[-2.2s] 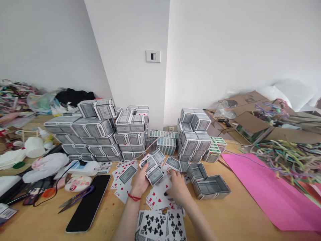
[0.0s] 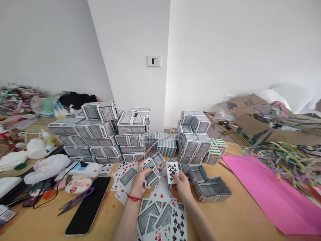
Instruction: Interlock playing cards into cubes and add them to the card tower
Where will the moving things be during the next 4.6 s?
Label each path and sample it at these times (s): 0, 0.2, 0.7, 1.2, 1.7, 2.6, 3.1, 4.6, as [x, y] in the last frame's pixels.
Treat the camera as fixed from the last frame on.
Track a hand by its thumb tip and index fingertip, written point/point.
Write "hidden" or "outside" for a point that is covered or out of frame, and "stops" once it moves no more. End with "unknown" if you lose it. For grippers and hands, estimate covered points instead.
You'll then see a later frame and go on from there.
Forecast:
partly assembled playing-card cube: [152, 170] [152, 171] [153, 172] [155, 173] [155, 173] [156, 172] [155, 173] [152, 183]
black clubs playing card: [173, 173] [170, 173] [169, 175] [169, 175] [167, 177] [166, 177] [166, 178] [164, 184]
left hand: [153, 168]/[148, 160] [153, 168]/[150, 161] [153, 168]/[149, 160] [154, 169]/[149, 160] [156, 170]/[149, 160] [156, 170]/[150, 161] [153, 167]/[150, 164] [151, 170]/[152, 166]
right hand: [172, 172]/[172, 175] [172, 172]/[171, 175] [169, 174]/[167, 176] [169, 175]/[167, 175] [168, 175]/[166, 176] [167, 176]/[162, 174] [167, 177]/[162, 175] [165, 178]/[164, 185]

